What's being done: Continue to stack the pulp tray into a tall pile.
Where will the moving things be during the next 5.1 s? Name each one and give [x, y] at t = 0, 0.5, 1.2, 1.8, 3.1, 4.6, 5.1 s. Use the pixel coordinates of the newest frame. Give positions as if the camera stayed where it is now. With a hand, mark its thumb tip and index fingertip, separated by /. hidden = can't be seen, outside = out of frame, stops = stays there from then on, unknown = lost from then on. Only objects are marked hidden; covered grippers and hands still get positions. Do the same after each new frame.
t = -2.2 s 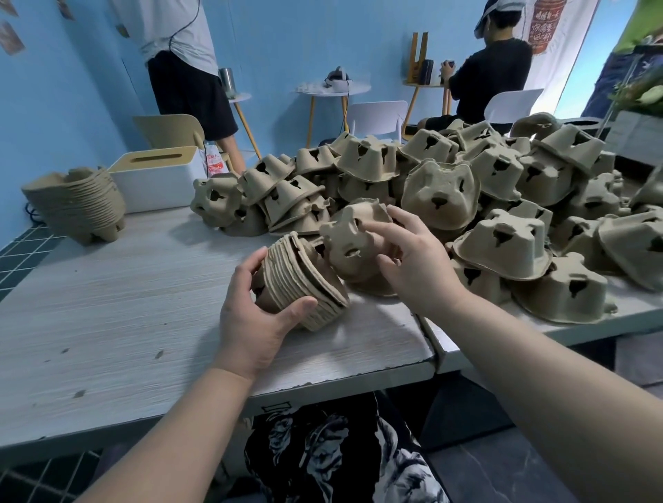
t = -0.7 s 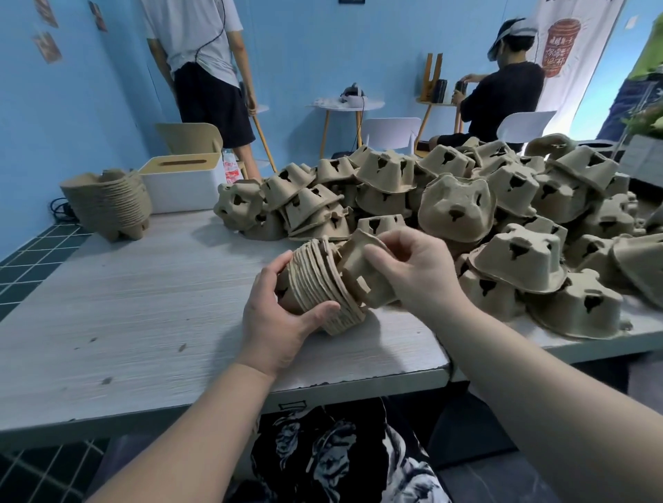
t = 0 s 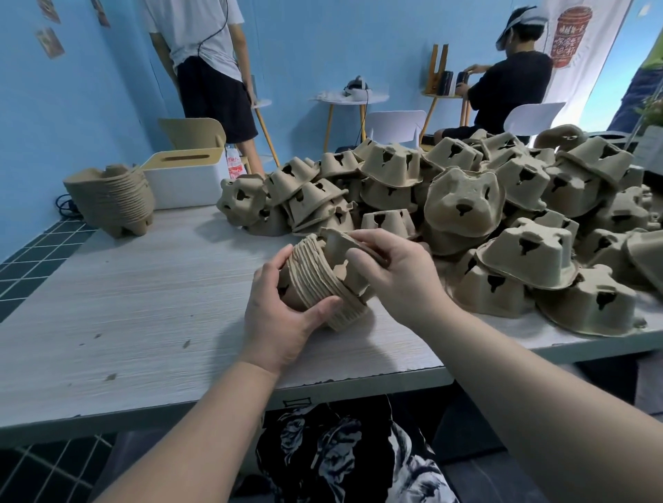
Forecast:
stack of nested pulp trays: [319, 282] [318, 283] [319, 279] [324, 276] [323, 280] [225, 271] [219, 267]
brown pulp cup tray: [388, 224] [388, 224] [388, 224] [380, 231] [382, 256] [245, 247] [224, 241]
left hand: [343, 297]/[292, 245] [343, 297]/[292, 245] [339, 296]/[291, 245] [339, 296]/[291, 244] [342, 297]/[294, 245] [238, 284]/[198, 239] [231, 278]/[197, 239]
right hand: [350, 253]/[342, 237] [360, 280]/[341, 250] [360, 279]/[352, 264] [373, 244]/[377, 211] [415, 232]/[413, 222] [282, 241]/[283, 237] [268, 248]/[265, 242]

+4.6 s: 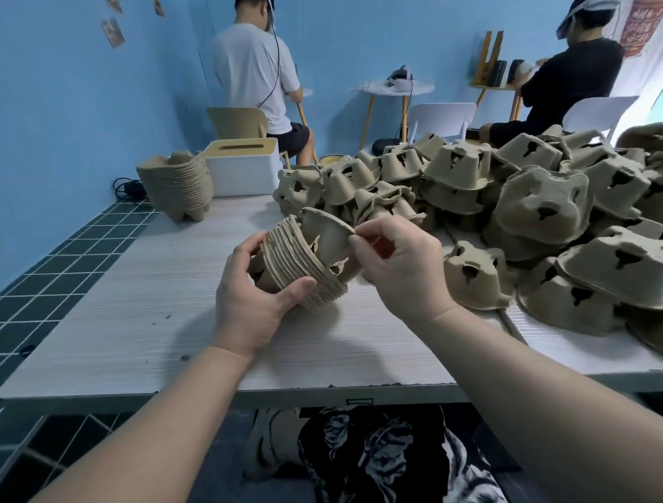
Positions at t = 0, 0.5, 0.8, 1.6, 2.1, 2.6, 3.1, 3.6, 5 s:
stack of nested pulp trays: [295, 264] [286, 260] [287, 258] [311, 256] [313, 258] [319, 271] [319, 271] [318, 272] [289, 275]
brown pulp cup tray: [329, 244] [306, 238] [300, 237] hidden hidden hidden hidden hidden hidden
brown pulp cup tray: [385, 199] [385, 199] [385, 199] [374, 204] [377, 214] [382, 239] [381, 209] [370, 236] [315, 250]
brown pulp cup tray: hidden hidden hidden [377, 211] [384, 221] [387, 252] stops
brown pulp cup tray: hidden hidden [393, 251] [388, 251] [388, 257] [393, 268] stops
left hand: [311, 279]/[268, 230] [301, 272]/[263, 230] [306, 257]/[268, 204] [335, 259]/[313, 206] [334, 272]/[308, 200] [339, 290]/[312, 210] [340, 290]/[310, 210] [348, 299]/[312, 215] [320, 294]/[281, 214]
right hand: [355, 237]/[356, 234] [335, 243]/[332, 237] [325, 256]/[321, 250] [382, 228]/[380, 181] [378, 259]/[385, 221] [376, 246]/[400, 212] [385, 199]/[401, 184] [369, 233]/[392, 197] [314, 227]/[320, 228]

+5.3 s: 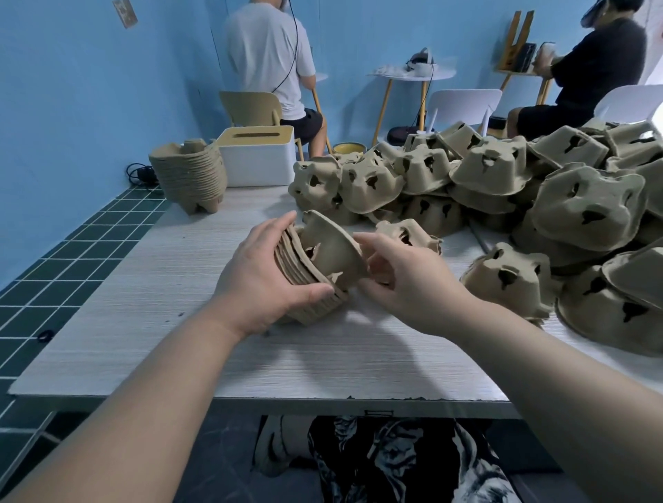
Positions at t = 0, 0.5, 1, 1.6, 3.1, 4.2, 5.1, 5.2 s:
brown pulp cup tray: [331, 250] [316, 252] hidden hidden hidden hidden hidden hidden
brown pulp cup tray: [406, 236] [406, 236] [391, 248] [363, 213] [382, 280] [347, 238] [317, 251] [317, 250]
brown pulp cup tray: hidden hidden hidden [377, 266] [381, 223] stops
right hand: [357, 278]/[349, 238] [341, 281]/[330, 270] [381, 249]/[408, 200] [362, 243]/[386, 185] [393, 229]/[390, 220] [359, 255]/[355, 255] [337, 276]/[320, 267] [337, 280]/[320, 269]

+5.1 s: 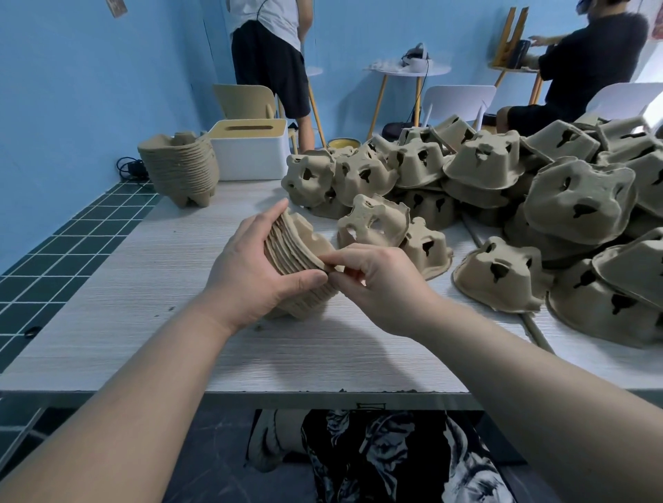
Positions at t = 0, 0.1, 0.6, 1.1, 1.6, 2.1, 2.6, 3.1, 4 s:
brown pulp cup tray: [373, 223] [373, 223] [363, 228] [374, 236] [382, 265] [360, 222] [343, 240] [331, 230] hidden
right hand: [330, 270]/[312, 261] [329, 273]/[312, 262] [362, 246]/[368, 199] [385, 252]/[406, 237] [399, 260]/[391, 252] [394, 226]/[378, 217] [335, 256]/[352, 267] [370, 251]/[346, 240] [364, 264]/[356, 241]

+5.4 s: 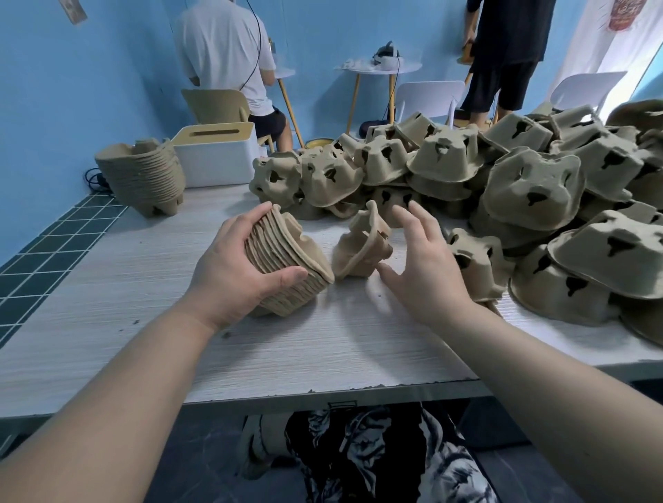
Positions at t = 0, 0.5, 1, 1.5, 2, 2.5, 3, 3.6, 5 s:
stack of nested pulp trays: [287, 261] [287, 261] [287, 262] [283, 264] [284, 260] [352, 250] [364, 255] [365, 254] [358, 255]
brown pulp cup tray: [363, 242] [365, 240] [334, 218] [305, 238] [296, 240] hidden hidden hidden hidden
brown pulp cup tray: [477, 264] [477, 264] [477, 264] [477, 264] [477, 264] [477, 264] [457, 266] [436, 222] [385, 227]
left hand: [306, 274]/[273, 199] [317, 274]/[275, 200] [306, 274]/[274, 199] [304, 276]/[271, 199] [301, 286]/[272, 199] [370, 280]/[347, 186] [381, 281]/[352, 193] [380, 280]/[351, 193] [378, 281]/[345, 194]
right hand: [381, 262]/[395, 206] [392, 256]/[383, 243] [366, 234]/[356, 220] [340, 262]/[326, 250] [326, 272]/[306, 247] [394, 267]/[374, 243] [432, 265]/[435, 229] [427, 248]/[445, 240] [417, 232]/[403, 225]

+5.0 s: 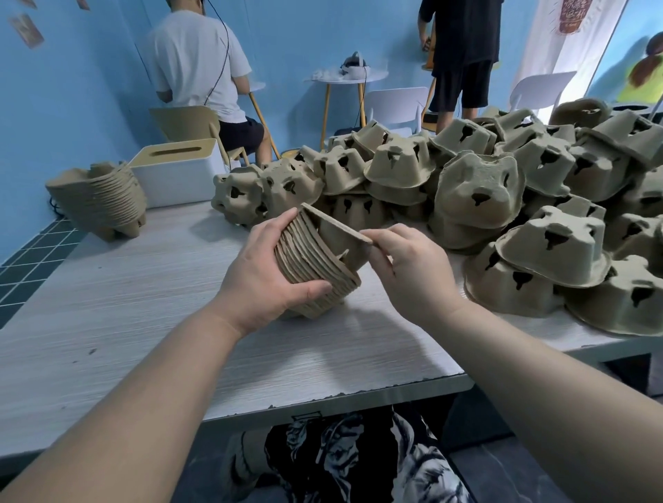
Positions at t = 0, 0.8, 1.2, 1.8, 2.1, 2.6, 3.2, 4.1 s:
stack of nested pulp trays: [314, 265] [306, 261] [257, 261] [237, 249] stops
brown pulp cup tray: [337, 236] [321, 243] hidden hidden hidden hidden hidden hidden
brown pulp cup tray: [292, 185] [292, 185] [292, 185] [284, 192] [283, 198] [310, 212] [326, 221] [260, 227]
left hand: [333, 290]/[298, 206] [328, 285]/[295, 204] [294, 257]/[264, 189] [264, 251]/[226, 185] [265, 251]/[229, 187] [264, 252]/[230, 188] [264, 254]/[232, 190] [266, 255]/[227, 186]
right hand: [366, 239]/[356, 232] [348, 274]/[325, 246] [296, 265]/[273, 238] [274, 176]/[272, 150] [267, 201]/[270, 170] [311, 236]/[318, 212] [335, 246]/[334, 243] [289, 249]/[280, 244]

